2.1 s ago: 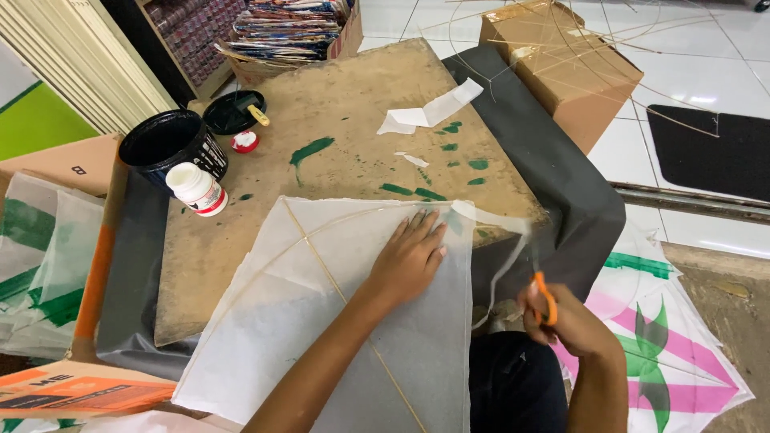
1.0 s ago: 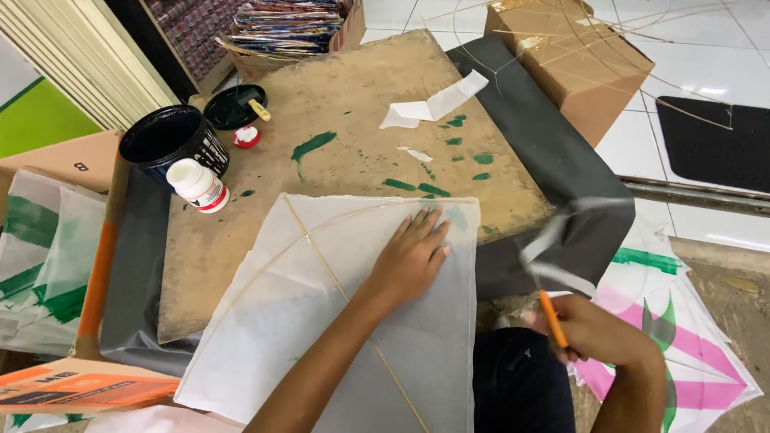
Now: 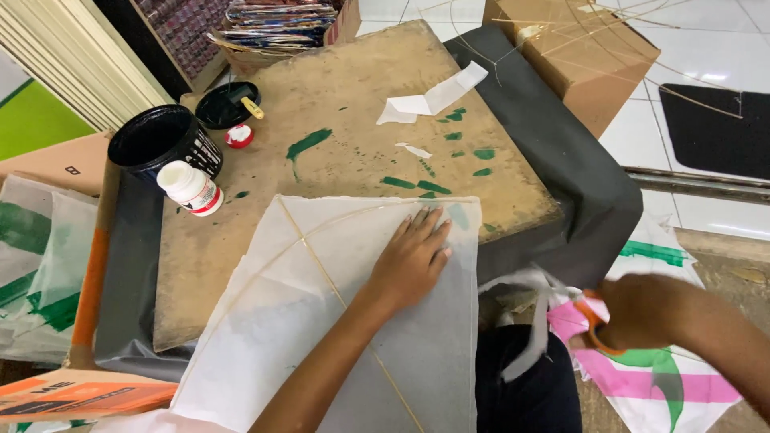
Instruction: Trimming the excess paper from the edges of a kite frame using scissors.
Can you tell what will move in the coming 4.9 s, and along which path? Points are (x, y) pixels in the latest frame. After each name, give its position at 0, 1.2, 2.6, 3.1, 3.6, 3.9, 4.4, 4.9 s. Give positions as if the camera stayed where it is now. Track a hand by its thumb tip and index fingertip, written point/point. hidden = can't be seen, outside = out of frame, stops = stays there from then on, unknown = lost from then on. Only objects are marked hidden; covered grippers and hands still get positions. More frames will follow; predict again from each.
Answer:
orange-handled scissors: (586, 313) (513, 308) (497, 294) (494, 295) (496, 297) stops
left hand: (448, 250)/(449, 221) (463, 277)/(464, 244) (470, 275)/(471, 241) stops
right hand: (575, 343)/(591, 296) (497, 318)/(515, 342) (479, 294)/(496, 318) (469, 294)/(498, 321) (470, 299)/(496, 331) stops

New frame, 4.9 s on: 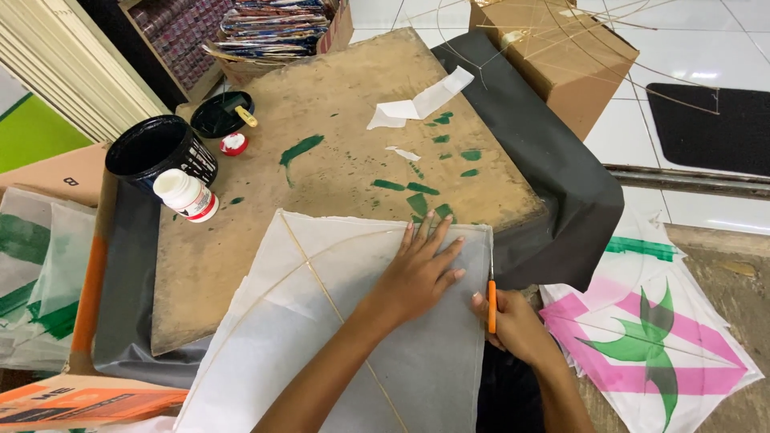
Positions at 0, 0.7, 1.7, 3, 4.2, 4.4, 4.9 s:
orange-handled scissors: (492, 290) (492, 285) (506, 300) (503, 299) (500, 303) (506, 306) (491, 294)
right hand: (468, 293)/(494, 325) (468, 290)/(492, 319) (487, 304)/(510, 335) (483, 309)/(508, 338) (480, 317)/(499, 339) (490, 312)/(500, 333) (479, 303)/(501, 326)

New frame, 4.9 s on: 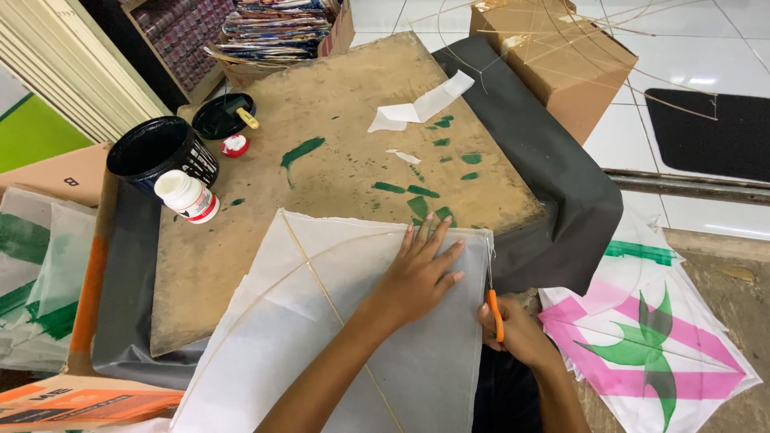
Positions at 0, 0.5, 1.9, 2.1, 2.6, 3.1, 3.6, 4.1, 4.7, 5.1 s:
left hand: (460, 275)/(462, 243) (460, 276)/(462, 243) (463, 284)/(467, 250) (464, 284)/(466, 251) (464, 286)/(468, 252) (467, 289)/(470, 258) stops

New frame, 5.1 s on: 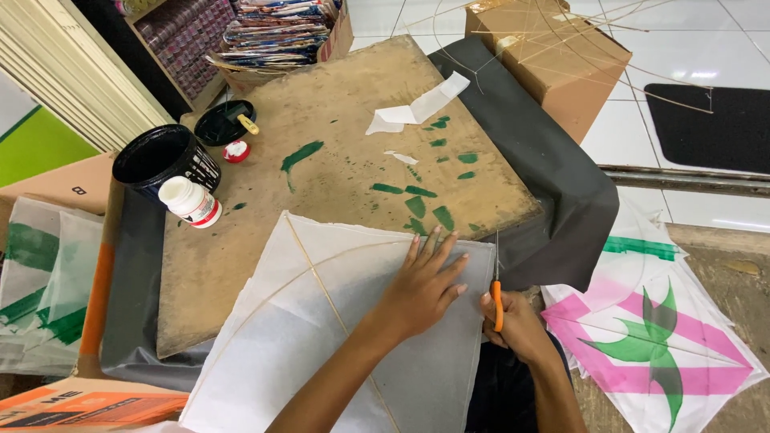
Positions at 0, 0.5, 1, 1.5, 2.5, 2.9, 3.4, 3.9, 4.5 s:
orange-handled scissors: (497, 286) (496, 284) (498, 285) (497, 284) (501, 292) (514, 295) (528, 276) (487, 163) (451, 91)
white paper kite with bamboo frame: (348, 331) (349, 331) (350, 332) (351, 332) (351, 333) (357, 333) (369, 336) (383, 268) (376, 203)
left hand: (464, 287)/(468, 258) (464, 289)/(468, 260) (464, 289)/(469, 257) (464, 290)/(471, 257) (466, 292)/(472, 262) (468, 277)/(465, 237) (454, 260)/(448, 221) (406, 238)/(397, 203) (390, 219)/(383, 192)
right hand: (478, 291)/(497, 322) (480, 288)/(497, 319) (483, 287)/(498, 320) (482, 287)/(498, 317) (481, 295)/(499, 325) (481, 300)/(487, 282) (479, 271)/(497, 258) (456, 164)/(478, 150) (439, 109)/(451, 102)

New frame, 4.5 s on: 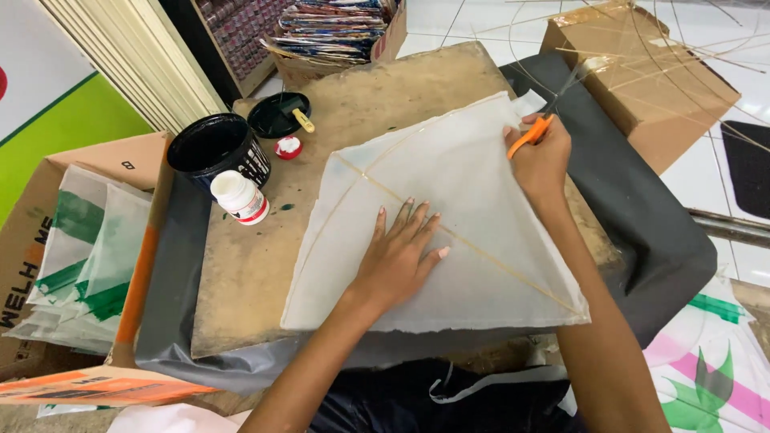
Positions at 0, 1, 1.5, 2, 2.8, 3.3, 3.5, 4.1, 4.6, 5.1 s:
orange-handled scissors: (541, 124) (531, 164) (536, 177) stops
white paper kite with bamboo frame: (427, 226) (404, 230) (408, 229) (411, 227) (401, 220) (394, 217) (397, 222) (408, 221) (405, 219) (397, 220)
left hand: (445, 250)/(439, 217) (460, 246)/(450, 214) (465, 251)/(458, 217) (463, 255)/(460, 214) (423, 243)/(410, 210) stops
right hand: (508, 132)/(523, 127) (547, 186)/(553, 176) (548, 164)/(547, 147) (467, 256)/(467, 201) (468, 240)/(479, 183) (471, 206)/(464, 190) (462, 209)/(454, 194) (449, 220)/(443, 206) (455, 216)/(446, 206) (453, 224)/(444, 211)

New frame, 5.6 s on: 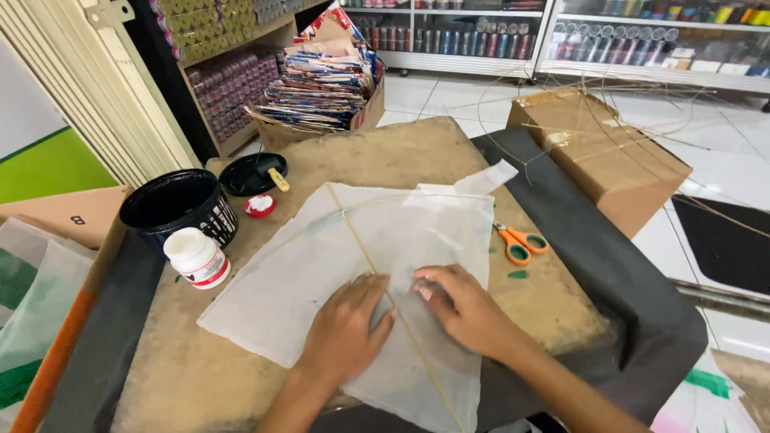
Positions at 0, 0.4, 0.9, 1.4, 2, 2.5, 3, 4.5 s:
white paper kite with bamboo frame: (371, 283) (369, 275) (373, 274) (373, 278) (367, 262) stops
white glue jar with red label: (197, 259) (197, 259) (197, 259) (197, 259) (197, 259) (197, 259) (208, 253) (231, 255)
left hand: (393, 314)/(387, 277) (402, 323)/(394, 276) (393, 309)/(384, 265) (377, 292)/(369, 261) (315, 267)/(313, 248) (239, 278)/(235, 252) (246, 269)/(228, 245) (262, 287)/(260, 248)
right hand: (426, 292)/(414, 276) (418, 307)/(408, 275) (413, 313)/(404, 271) (408, 302)/(394, 272) (358, 269)/(342, 249) (264, 266)/(248, 249) (269, 265)/(246, 256) (318, 287)/(287, 280)

